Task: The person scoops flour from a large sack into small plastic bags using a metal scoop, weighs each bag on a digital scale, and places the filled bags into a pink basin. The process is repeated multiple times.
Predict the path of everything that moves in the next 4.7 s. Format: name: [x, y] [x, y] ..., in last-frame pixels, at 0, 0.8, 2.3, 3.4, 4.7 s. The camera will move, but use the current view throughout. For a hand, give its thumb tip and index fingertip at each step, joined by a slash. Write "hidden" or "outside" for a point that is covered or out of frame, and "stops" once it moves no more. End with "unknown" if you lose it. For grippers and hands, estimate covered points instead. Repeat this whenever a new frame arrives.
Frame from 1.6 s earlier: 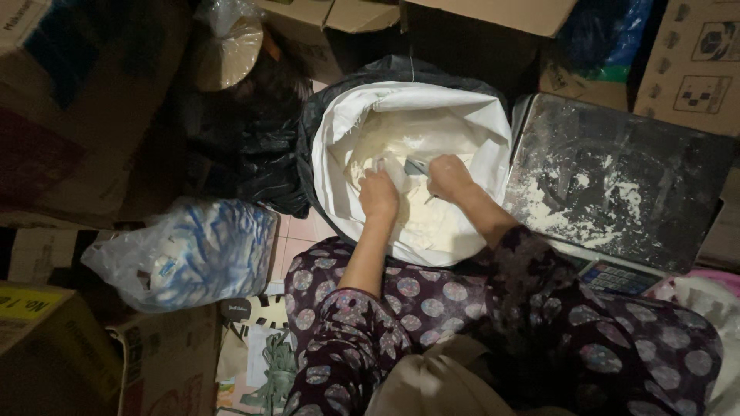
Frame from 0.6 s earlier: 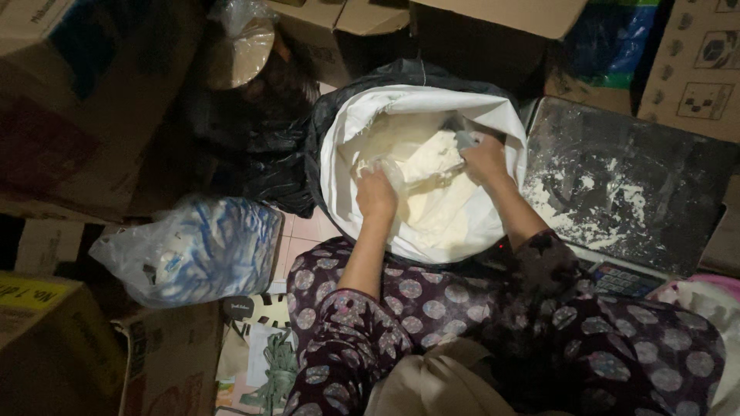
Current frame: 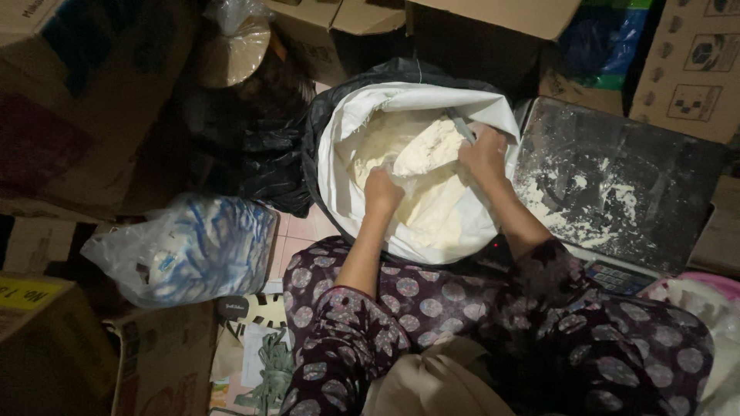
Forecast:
gray metal scoop: [434, 148] [427, 159] [430, 160] [429, 166] [452, 157]
small clear plastic bag: [399, 176] [412, 185] [419, 183] [419, 184] [412, 178]
left hand: [396, 187]/[390, 172] [414, 194]/[402, 168] [418, 191]/[417, 162] [423, 190]/[416, 159] [406, 184]/[398, 156]
right hand: [465, 140]/[465, 130] [448, 156]/[450, 144] [435, 172]/[450, 137] [433, 182]/[448, 148] [468, 162]/[463, 130]

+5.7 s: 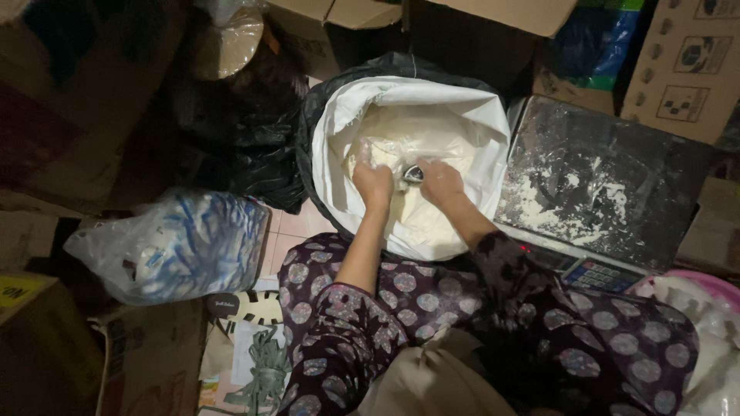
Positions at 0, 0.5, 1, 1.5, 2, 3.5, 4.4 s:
gray metal scoop: [413, 177] [406, 184] [426, 188] [441, 149] [437, 160] [428, 176] [430, 178]
small clear plastic bag: [383, 158] [383, 159] [389, 159] [396, 169] [421, 187] [415, 194] [415, 197]
left hand: [379, 166]/[363, 136] [382, 166]/[368, 141] [382, 168]/[374, 146] [395, 171]/[389, 142] [414, 184]/[416, 151] [404, 186]/[399, 181] [411, 188]/[408, 184]
right hand: [429, 179]/[420, 163] [422, 186]/[408, 170] [445, 170]/[432, 161] [472, 149]/[469, 147] [449, 154]/[457, 133] [439, 149]/[425, 162] [436, 154]/[428, 158]

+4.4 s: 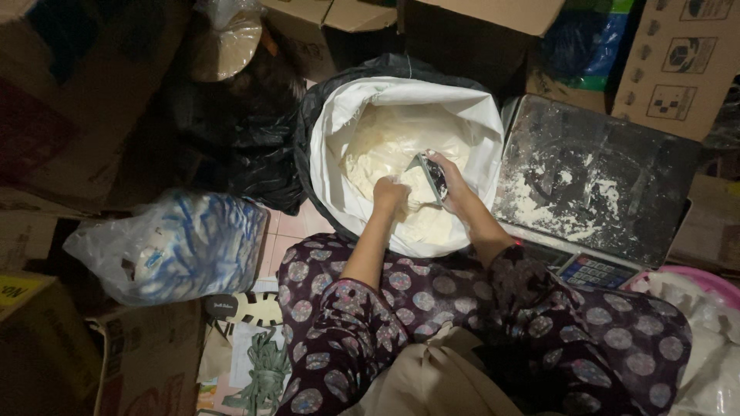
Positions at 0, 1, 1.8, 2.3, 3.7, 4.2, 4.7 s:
gray metal scoop: [425, 178] [428, 179] [422, 178] [420, 182] [430, 165] [433, 167] [429, 154]
left hand: [407, 188]/[404, 185] [410, 180]/[409, 185] [405, 177]/[406, 174] [406, 184]/[403, 184] [398, 183]/[393, 172] stops
right hand: [431, 154]/[423, 159] [436, 159]/[426, 163] [437, 169]/[430, 168] [419, 161]/[418, 162] [455, 169]/[459, 135] [460, 170]/[462, 134] [453, 159]/[460, 134]

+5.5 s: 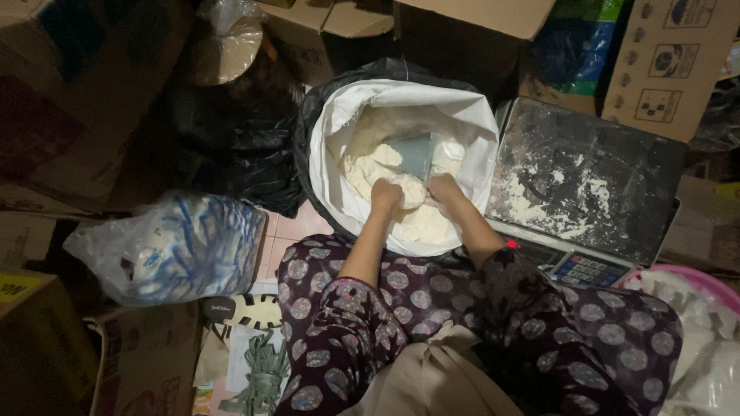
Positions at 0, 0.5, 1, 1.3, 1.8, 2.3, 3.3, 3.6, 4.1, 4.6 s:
small clear plastic bag: [410, 192] [413, 193] [414, 187] [423, 184] [464, 172] [570, 162] [598, 148] stops
left hand: [396, 190]/[391, 188] [401, 187]/[395, 189] [403, 178]/[397, 174] [410, 170]/[408, 166] [455, 152]/[454, 149] [571, 126]/[577, 120] [593, 118]/[589, 106] [602, 119]/[590, 113] [602, 124]/[587, 114] [593, 130]/[586, 135]
right hand: [423, 183]/[425, 187] [419, 181]/[419, 184] [432, 175]/[430, 177] [441, 166]/[437, 169] [498, 150]/[489, 147] [624, 126]/[614, 125] [646, 124]/[645, 118] [655, 121]/[661, 113] [658, 122]/[664, 116] [632, 132]/[633, 128]

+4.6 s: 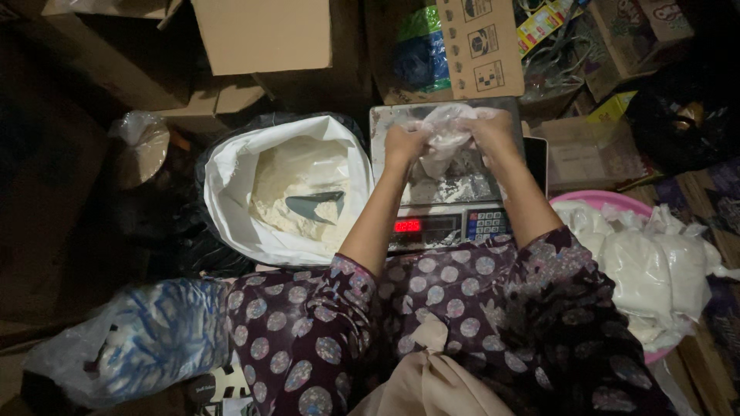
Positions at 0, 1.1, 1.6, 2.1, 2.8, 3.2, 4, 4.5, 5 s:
gray metal scoop: [317, 207] [317, 207] [317, 207] [332, 215] [342, 222] [330, 216] [333, 197] [332, 187] [333, 184]
small clear plastic bag: [443, 140] [333, 184] [315, 208] [303, 189] [293, 184] [289, 185] [295, 191] [338, 215] [339, 213]
left hand: [432, 129]/[432, 134] [310, 174]/[312, 177] [299, 197]/[297, 201] [286, 186]/[289, 186] [279, 186]/[283, 182] [277, 189]/[281, 184] [288, 204]/[292, 196] [327, 213]/[328, 220] [328, 217]/[327, 217]
right hand: [455, 120]/[457, 117] [339, 159]/[338, 157] [323, 183]/[326, 190] [344, 200]/[342, 200] [353, 209]/[361, 206] [334, 206]/[334, 207] [346, 194]/[352, 188] [350, 180]/[330, 158] [349, 178]/[330, 154]

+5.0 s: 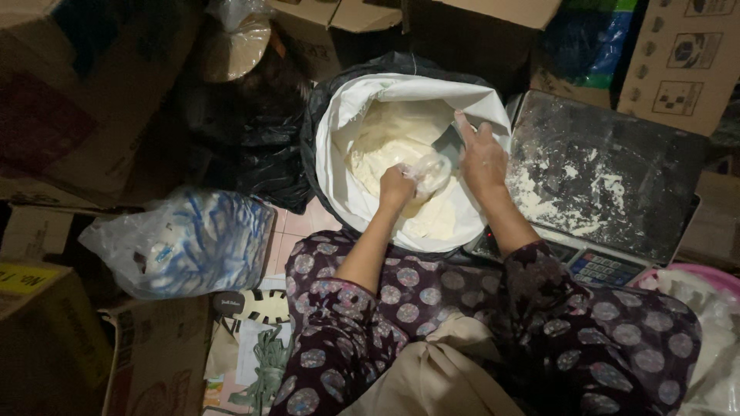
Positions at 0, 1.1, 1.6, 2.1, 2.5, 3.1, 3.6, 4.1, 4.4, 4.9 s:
gray metal scoop: [447, 149] [435, 148] [449, 127] [449, 129] [419, 137] [379, 144] [369, 158] [407, 137] [455, 132] [476, 155]
small clear plastic bag: [428, 178] [423, 180] [431, 175] [429, 179] [415, 182] [388, 186] [396, 203] [410, 183] [424, 177] [430, 169]
left hand: [415, 178]/[413, 177] [421, 197]/[414, 168] [425, 195]/[426, 152] [422, 187]/[428, 170] [392, 183]/[389, 177] [388, 196]/[384, 197] [391, 202]/[386, 197] [390, 196]/[386, 195] [415, 166]/[408, 157] [422, 165]/[419, 156]
right hand: [465, 147]/[458, 113] [448, 154]/[432, 133] [461, 131]/[443, 111] [470, 139]/[457, 111] [450, 142]/[447, 111] [403, 144]/[400, 111] [386, 158]/[387, 140] [439, 139]/[445, 131] [491, 145]/[497, 119] [506, 166]/[537, 121]

